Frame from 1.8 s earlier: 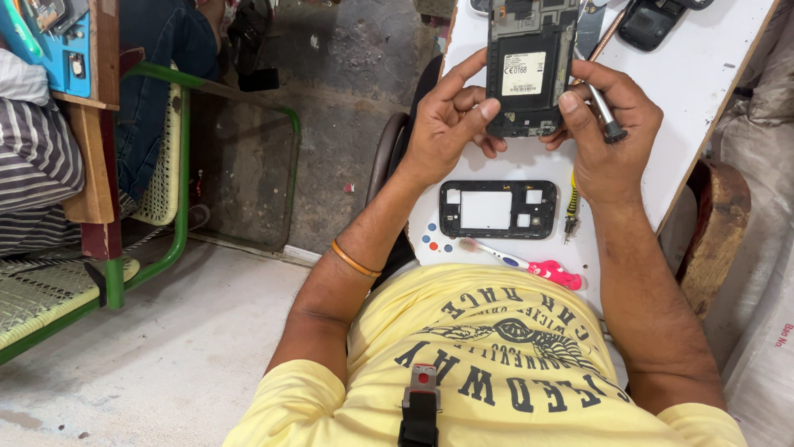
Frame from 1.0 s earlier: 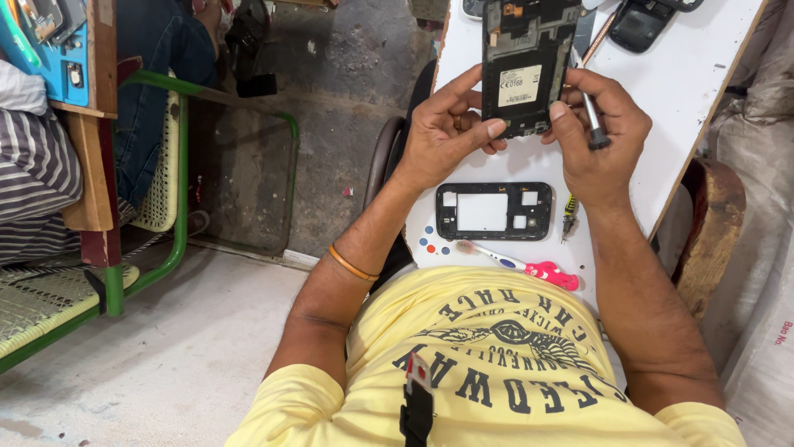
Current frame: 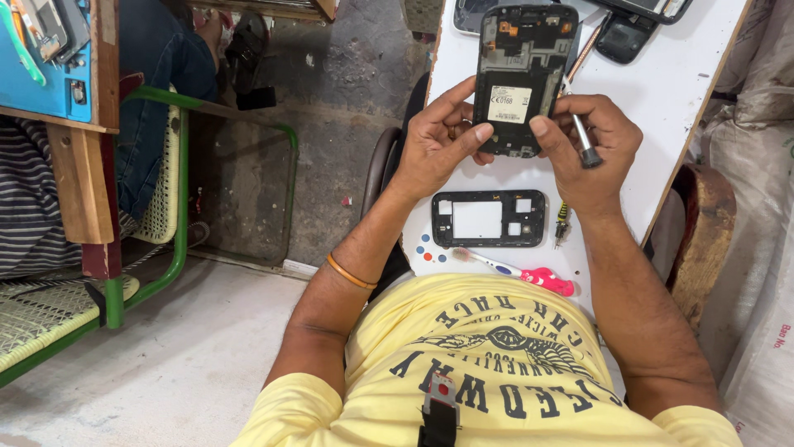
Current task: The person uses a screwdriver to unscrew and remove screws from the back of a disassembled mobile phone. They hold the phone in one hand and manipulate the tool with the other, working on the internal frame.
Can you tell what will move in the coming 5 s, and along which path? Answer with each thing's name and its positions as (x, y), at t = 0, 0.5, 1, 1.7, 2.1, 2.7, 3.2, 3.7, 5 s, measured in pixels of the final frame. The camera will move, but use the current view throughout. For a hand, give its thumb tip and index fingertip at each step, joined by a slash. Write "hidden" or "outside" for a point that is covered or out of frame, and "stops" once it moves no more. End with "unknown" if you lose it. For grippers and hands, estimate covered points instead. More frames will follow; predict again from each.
black disassembled phone with white label: (521, 81) (522, 84) (517, 81) (521, 84) (532, 91) (534, 85) (543, 92) (530, 106) (424, 46)
silver screwdriver with black cap: (579, 127) (582, 128) (580, 125) (574, 125) (573, 129) (575, 129) (580, 130) (566, 141) (549, 127)
left hand: (485, 131)/(480, 75) (480, 124)/(483, 79) (476, 120)/(479, 75) (473, 114)/(483, 80) (483, 119)/(495, 81) (504, 152)/(500, 85) (514, 151)/(508, 71) (525, 190)/(508, 68) (368, 76)/(456, 53)
right hand: (540, 120)/(551, 112) (547, 120)/(548, 118) (558, 109)/(544, 109) (542, 114)/(542, 105) (538, 121)/(538, 115) (543, 116)/(544, 112) (548, 117)/(548, 114) (520, 151)/(534, 125) (516, 141)/(522, 110)

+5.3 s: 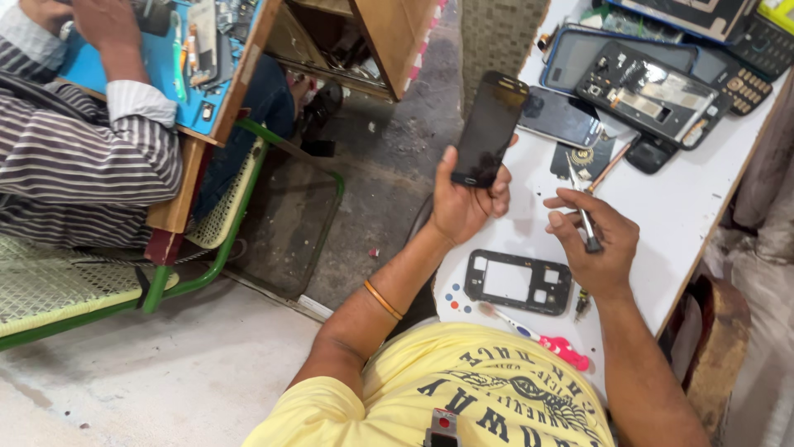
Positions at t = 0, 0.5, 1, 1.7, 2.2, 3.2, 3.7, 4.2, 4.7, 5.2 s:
black disassembled phone with white label: (489, 129) (563, 181) (564, 184) (557, 166) (550, 156) (558, 146) (560, 151) stops
silver screwdriver with black cap: (582, 209) (585, 229) (586, 228) (589, 214) (596, 216) (593, 209) (581, 213) stops
left hand: (444, 147)/(509, 143) (540, 234)/(546, 163) (545, 258)/(546, 158) (521, 188)/(535, 188) (534, 205)/(540, 190) (514, 187)/(531, 180) (507, 182)/(529, 170) (507, 182)/(527, 169) stops
right hand: (553, 215)/(561, 192) (552, 218)/(563, 207) (549, 219)/(559, 207) (559, 207)/(565, 205) (565, 205)/(566, 198) (573, 205)/(564, 197) (554, 214)/(559, 207) stops

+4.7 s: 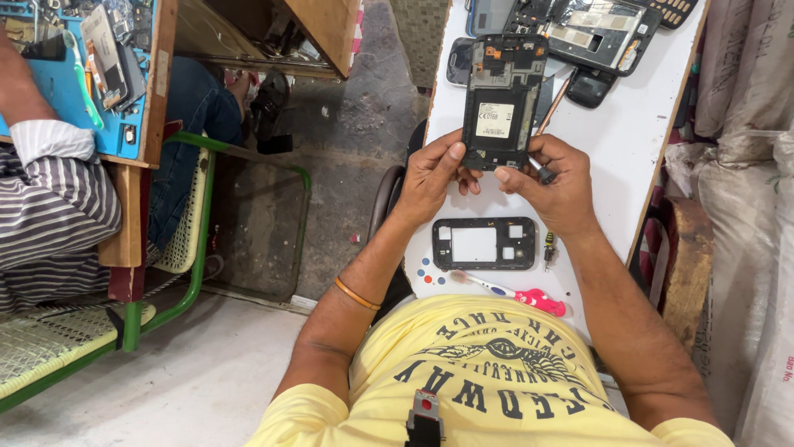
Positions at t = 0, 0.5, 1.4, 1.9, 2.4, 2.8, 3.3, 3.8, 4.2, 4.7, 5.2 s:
black disassembled phone with white label: (501, 102) (503, 103) (504, 104) (513, 117) (579, 140) (659, 166) (660, 174) (671, 179) (695, 179) (688, 176) (668, 180)
silver screwdriver with black cap: (535, 164) (537, 167) (537, 167) (590, 154) (669, 173) (734, 238) (722, 236) (741, 246) (756, 254) (765, 251) (739, 247)
left hand: (457, 149)/(476, 128) (459, 151)/(479, 132) (463, 153)/(481, 136) (438, 143)/(453, 124) (419, 173)/(418, 156) (422, 203)/(434, 189) (404, 202)/(441, 194) (421, 186)/(457, 185) stops
right hand: (501, 171)/(509, 158) (502, 172)/(510, 159) (505, 171)/(513, 158) (577, 137)/(558, 145) (645, 157)/(631, 167) (731, 212)/(699, 230) (722, 211)/(693, 195) (732, 222)/(706, 207) (754, 230)/(718, 216) (762, 227)/(725, 222) (736, 224)/(701, 228)

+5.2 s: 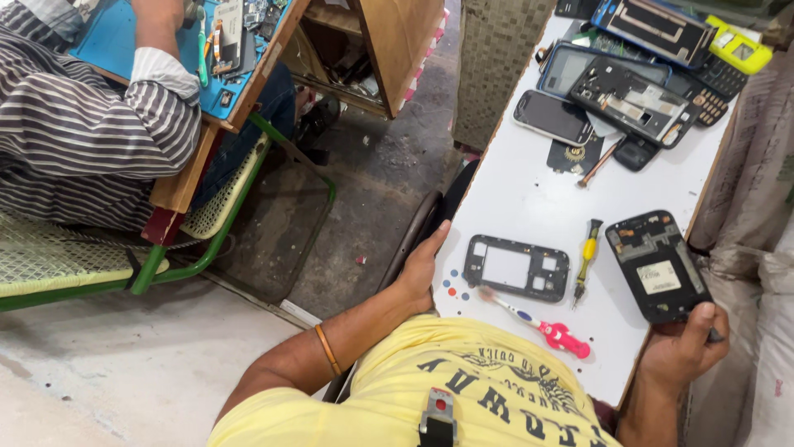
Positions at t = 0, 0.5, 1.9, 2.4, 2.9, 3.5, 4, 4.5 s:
black disassembled phone with white label: (656, 267) (680, 255) (527, 158) (514, 155) (507, 154) (509, 155) (513, 160) (509, 155)
silver screwdriver with black cap: (711, 334) (740, 328) (577, 190) (608, 155) (570, 192) (570, 190) (596, 190) (574, 185)
left hand: (448, 225)/(479, 235) (439, 181)/(448, 172) (495, 162)/(513, 169) (482, 154)/(505, 161) (495, 164)/(501, 157) (496, 166)/(502, 160) (497, 165)/(505, 164) (497, 165)/(502, 157)
right hand: (710, 313)/(680, 313) (731, 301)/(699, 313) (560, 186)/(561, 176) (606, 173)/(611, 138) (556, 188)/(560, 176) (561, 192)/(558, 188) (580, 181)/(571, 180) (563, 186)/(562, 168)

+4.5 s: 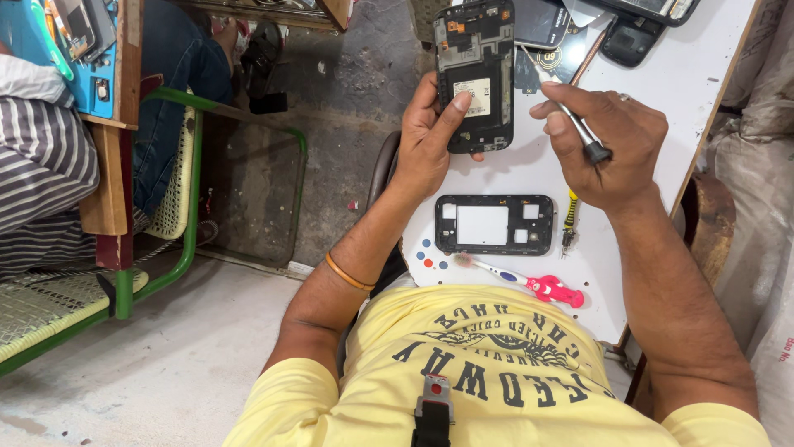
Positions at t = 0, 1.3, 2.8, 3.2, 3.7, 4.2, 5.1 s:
black disassembled phone with white label: (476, 77) (461, 88) (464, 90) (464, 90) (467, 91) (474, 95) (474, 95)
silver screwdriver with black cap: (567, 109) (538, 133) (544, 137) (542, 137) (548, 138) (557, 134) (559, 135)
left hand: (462, 96)/(470, 80) (440, 82)/(470, 67) (443, 87)/(468, 75) (442, 87)/(469, 76) (446, 90)/(472, 78) (452, 92)/(478, 75) (453, 92)/(477, 76)
right hand: (551, 113)/(548, 87) (527, 143)/(520, 115) (536, 140)/(526, 118) (534, 143)/(524, 122) (538, 142)/(527, 121) (551, 138)/(543, 118) (554, 139)/(542, 119)

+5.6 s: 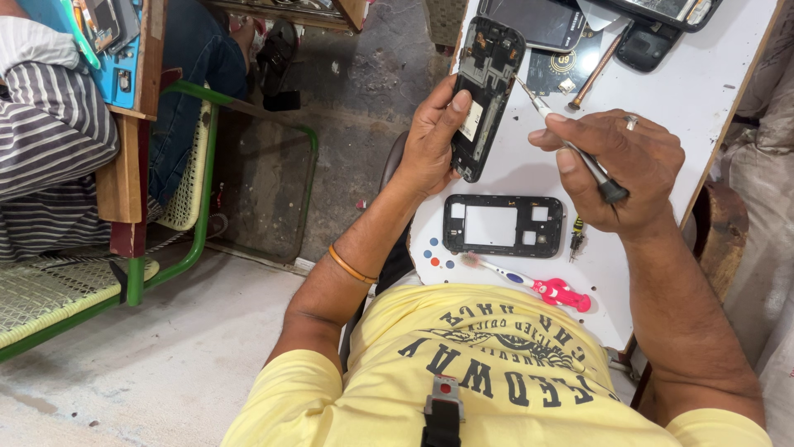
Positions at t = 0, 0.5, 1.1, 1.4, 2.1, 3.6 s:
black disassembled phone with white label: (485, 97) (479, 95) (480, 96) (484, 97) (487, 99) (541, 150)
silver screwdriver with black cap: (569, 139) (561, 147) (563, 148) (565, 149) (573, 142) (608, 92)
left hand: (463, 94)/(489, 82) (458, 92)/(483, 80) (460, 93)/(484, 79) (464, 95)/(487, 83) (465, 97)/(488, 86) (522, 146)/(517, 95)
right hand: (563, 143)/(553, 122) (555, 150)/(543, 128) (556, 149)/(542, 129) (559, 146)/(546, 129) (567, 143)/(558, 123) (596, 109)/(591, 101)

